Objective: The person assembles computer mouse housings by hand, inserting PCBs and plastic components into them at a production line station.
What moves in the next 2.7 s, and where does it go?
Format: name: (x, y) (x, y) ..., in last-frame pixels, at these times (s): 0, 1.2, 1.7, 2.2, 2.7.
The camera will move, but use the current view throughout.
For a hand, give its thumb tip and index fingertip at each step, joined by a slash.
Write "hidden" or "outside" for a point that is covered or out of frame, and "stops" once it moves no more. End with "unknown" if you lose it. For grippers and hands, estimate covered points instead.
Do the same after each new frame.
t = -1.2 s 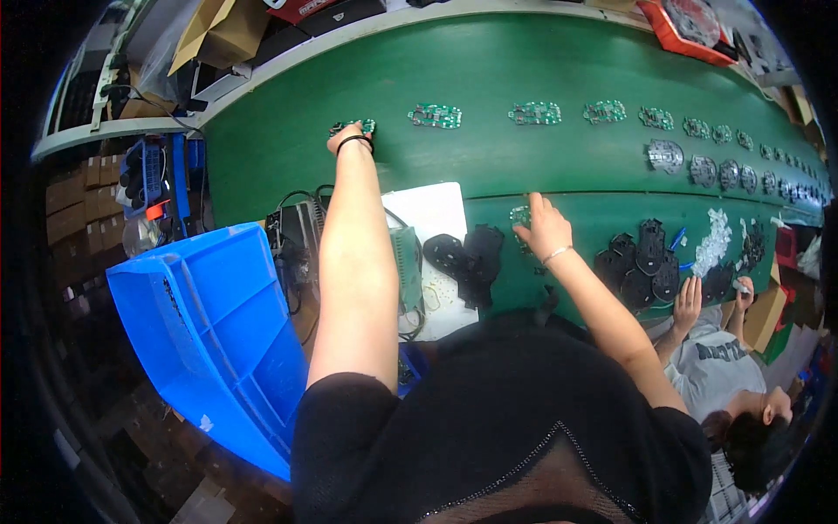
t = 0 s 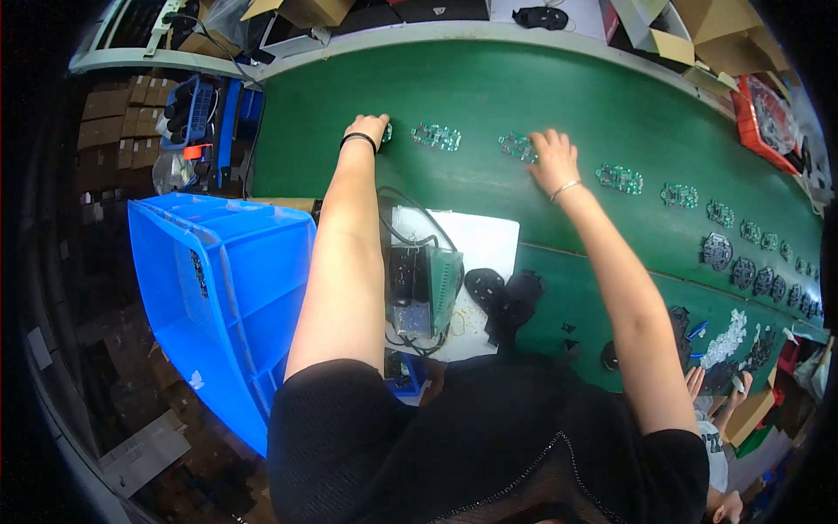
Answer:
green circuit board: (377, 131) (390, 169) stops
green circuit board: (520, 148) (557, 173) stops
black plastic mouse base: (487, 290) (487, 290) (492, 284) (524, 336) (558, 376)
left hand: (369, 139)/(382, 121) (486, 286)/(487, 307) (483, 254)/(486, 243) (509, 341)/(518, 301) (550, 379)/(558, 344)
right hand: (533, 168)/(532, 135) (568, 317)/(574, 307) (568, 308)/(570, 303) (603, 344)/(601, 340) (575, 381)/(574, 378)

